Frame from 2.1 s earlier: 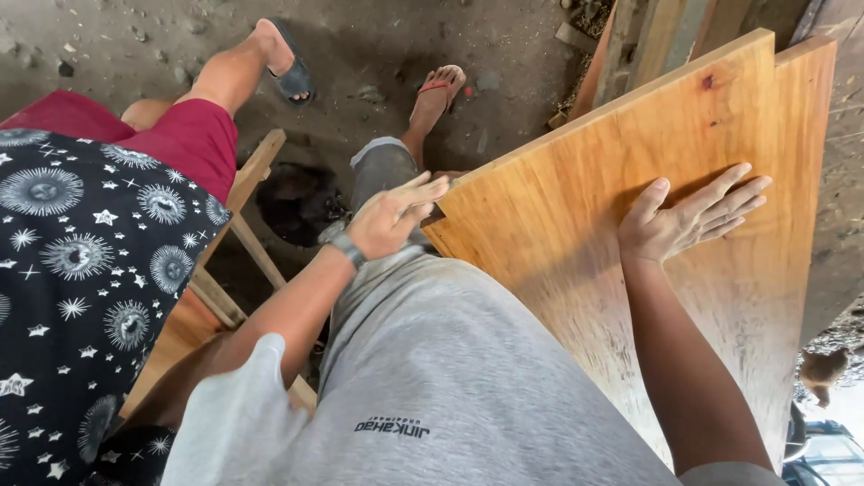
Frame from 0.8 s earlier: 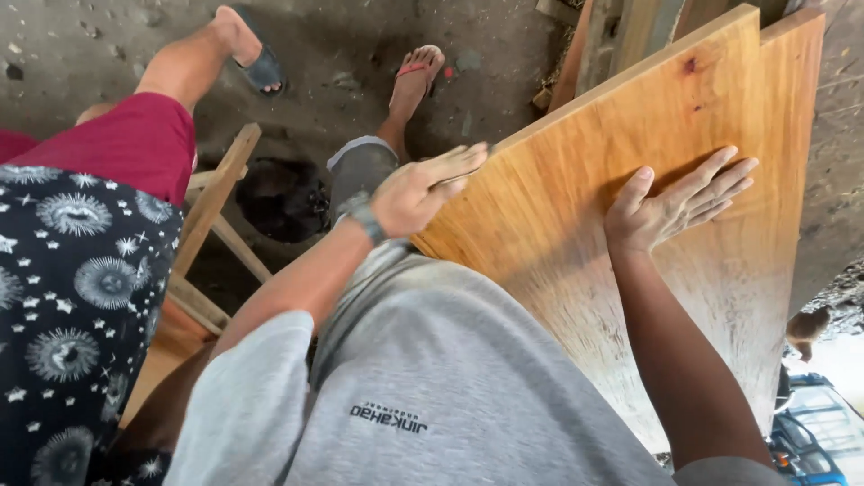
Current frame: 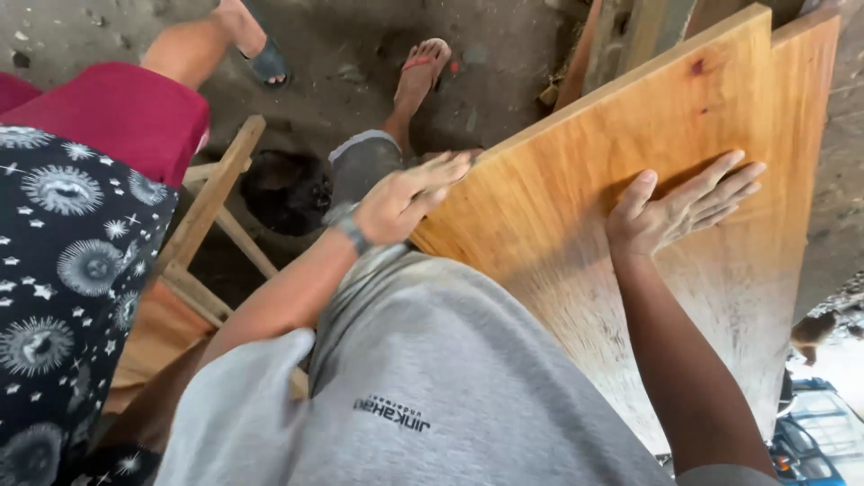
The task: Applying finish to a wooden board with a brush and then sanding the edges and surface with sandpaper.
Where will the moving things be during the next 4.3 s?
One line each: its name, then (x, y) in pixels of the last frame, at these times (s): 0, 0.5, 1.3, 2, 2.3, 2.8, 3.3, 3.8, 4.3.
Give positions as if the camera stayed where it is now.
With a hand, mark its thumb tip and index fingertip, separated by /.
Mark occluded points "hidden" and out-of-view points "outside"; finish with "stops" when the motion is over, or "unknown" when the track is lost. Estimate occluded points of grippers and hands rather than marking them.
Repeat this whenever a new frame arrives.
small gray folded sandpaper: (451, 180) hidden hidden (575, 99) (514, 150) (599, 110) (733, 29) (677, 65) hidden
left hand: (448, 189)/(469, 164) (425, 205)/(444, 180) (410, 207)/(428, 187) (575, 109)/(597, 84) (526, 156)/(549, 131) (613, 112)/(643, 83) (712, 51)/(754, 15) (688, 66)/(725, 35) (663, 71)/(696, 49)
right hand: (648, 173)/(735, 158) (644, 173)/(729, 159) (640, 174)/(726, 158) (646, 174)/(729, 159) (628, 173)/(724, 158) (630, 173)/(726, 156) (634, 173)/(728, 157) (638, 170)/(733, 155) (640, 166)/(736, 153)

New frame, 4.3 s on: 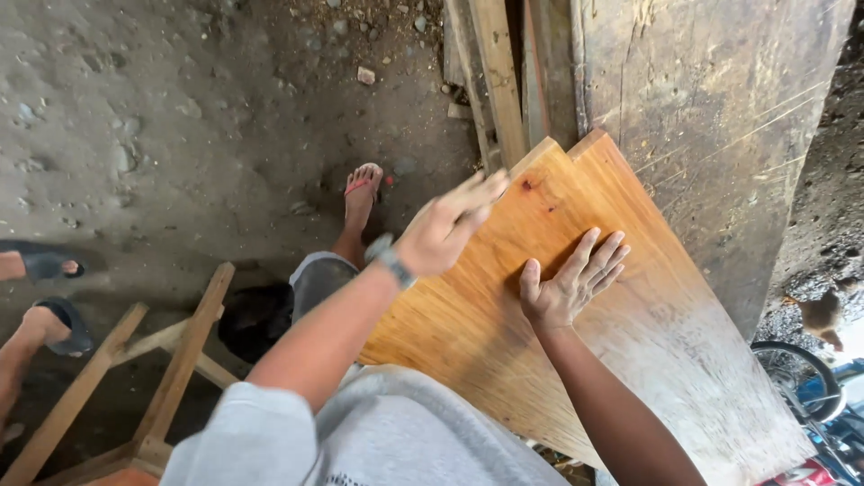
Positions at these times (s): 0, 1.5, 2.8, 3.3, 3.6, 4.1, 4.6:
small gray folded sandpaper: hidden (398, 279) (375, 319) (342, 347) (340, 350) (482, 211) (538, 162)
left hand: (493, 203)/(513, 181) (405, 283)/(420, 255) (370, 327)/(379, 298) (342, 354)/(353, 323) (340, 361)/(348, 329) (489, 219)/(500, 185) (529, 184)/(541, 145)

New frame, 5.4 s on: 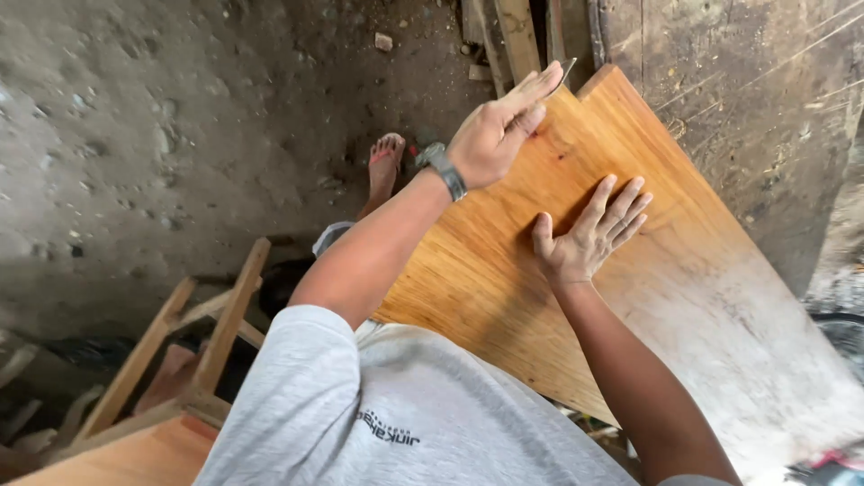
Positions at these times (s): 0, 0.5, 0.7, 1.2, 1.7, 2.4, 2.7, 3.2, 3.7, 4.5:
small gray folded sandpaper: (551, 88) (528, 108) (418, 224) (495, 59) (689, 288) (625, 423) (610, 457) outside outside outside
left hand: (537, 115)/(557, 82) (520, 126)/(534, 93) (425, 237)/(433, 201) (480, 105)/(502, 62) (592, 111)/(613, 45) (399, 303)/(398, 291) (470, 319)/(441, 303) (486, 202)/(462, 207) (649, 350)/(669, 318) (670, 425)/(697, 409)
right hand: (539, 211)/(615, 176) (543, 208)/(620, 174) (543, 211)/(619, 175) (552, 206)/(619, 174) (700, 306)/(690, 305) (632, 433)/(623, 425) (616, 464)/(609, 465) outside outside outside

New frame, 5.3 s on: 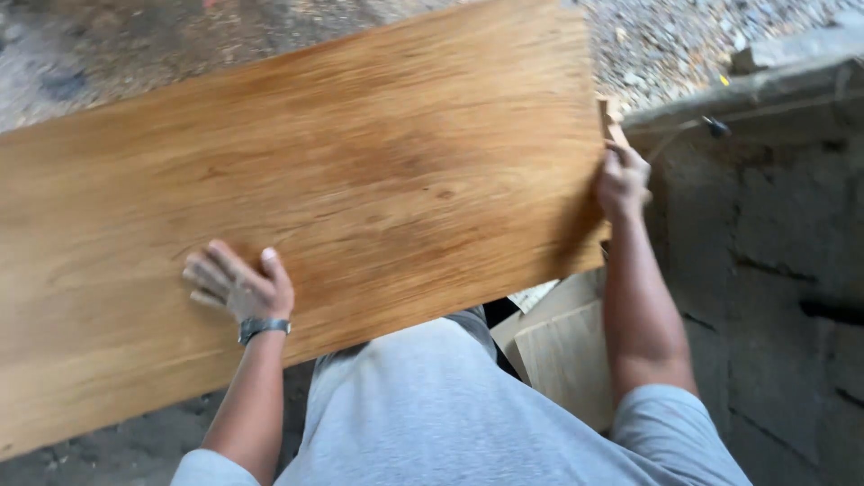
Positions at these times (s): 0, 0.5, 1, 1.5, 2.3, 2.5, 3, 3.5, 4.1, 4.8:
small gray folded sandpaper: hidden hidden (586, 7) (599, 48) (616, 140) (604, 93) (616, 162) (627, 227) (623, 211) hidden
left hand: (275, 253)/(215, 244) (414, 148)/(354, 116) (414, 139)/(355, 109) (415, 137)/(355, 109) (415, 138)/(356, 111) (415, 141)/(357, 114) (412, 137)/(355, 113) (412, 136)/(355, 112) (413, 138)/(355, 112) (409, 142)/(352, 111)
right hand: (612, 154)/(606, 145) (598, 88)/(593, 84) (586, 26)/(584, 8) (603, 48)/(595, 26) (619, 130)/(609, 114) (610, 102)/(601, 84) (622, 173)/(613, 154) (633, 226)/(623, 211) (627, 216)/(618, 201) (588, 25)/(603, 47)

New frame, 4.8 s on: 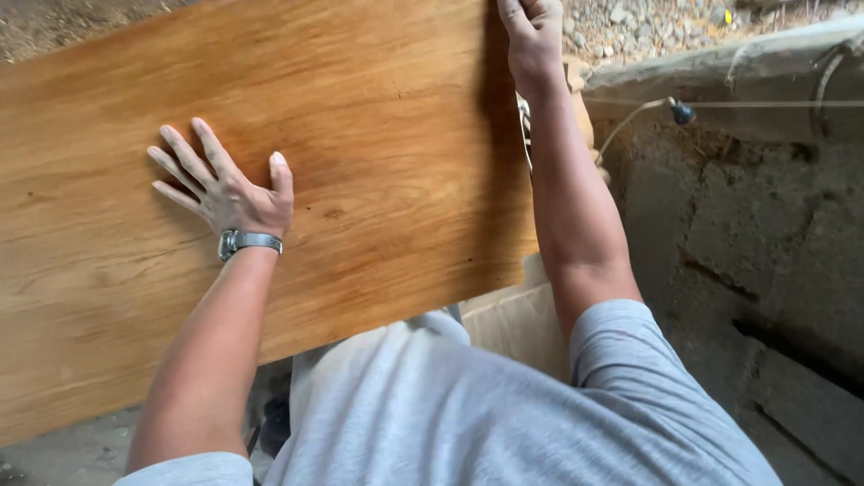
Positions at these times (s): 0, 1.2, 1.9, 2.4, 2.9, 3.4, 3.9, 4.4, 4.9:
small gray folded sandpaper: hidden hidden (545, 181) (549, 206) (549, 204) (554, 245) (557, 245) (519, 37) (525, 29)
right hand: outside/(525, 20) (522, 18)/(541, 49) (547, 174)/(537, 153) (553, 208)/(542, 190) (554, 213)/(542, 194) (561, 248)/(549, 228) (557, 250)/(548, 231) (519, 34)/(513, 12) (527, 24)/(516, 0)

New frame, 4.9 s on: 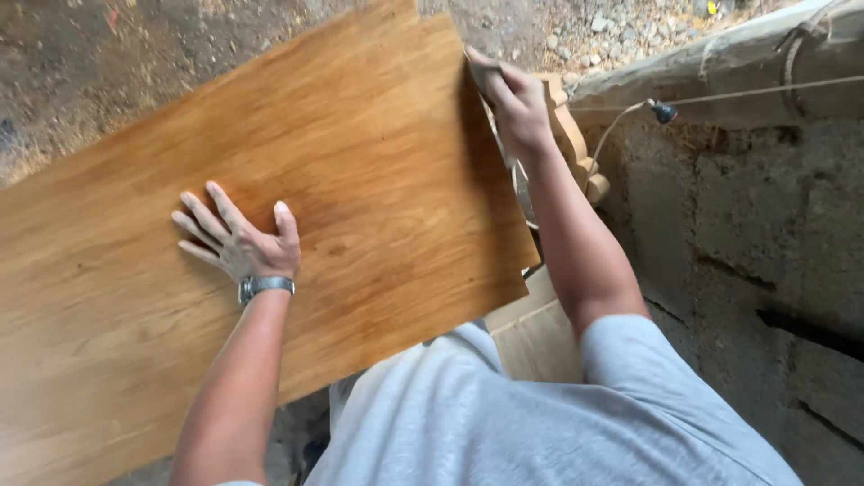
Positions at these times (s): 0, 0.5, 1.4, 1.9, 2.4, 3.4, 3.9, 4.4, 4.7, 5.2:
small gray folded sandpaper: (482, 76) (461, 33) (474, 70) (484, 99) (518, 176) (526, 215) (541, 239) (549, 259) (550, 259) (485, 150)
right hand: (482, 72)/(470, 53) (468, 36)/(455, 15) (479, 80)/(468, 55) (489, 100)/(476, 72) (521, 187)/(510, 160) (534, 231)/(525, 206) (547, 250)/(539, 224) (550, 259)/(542, 236) (554, 268)/(544, 244) (484, 158)/(497, 129)

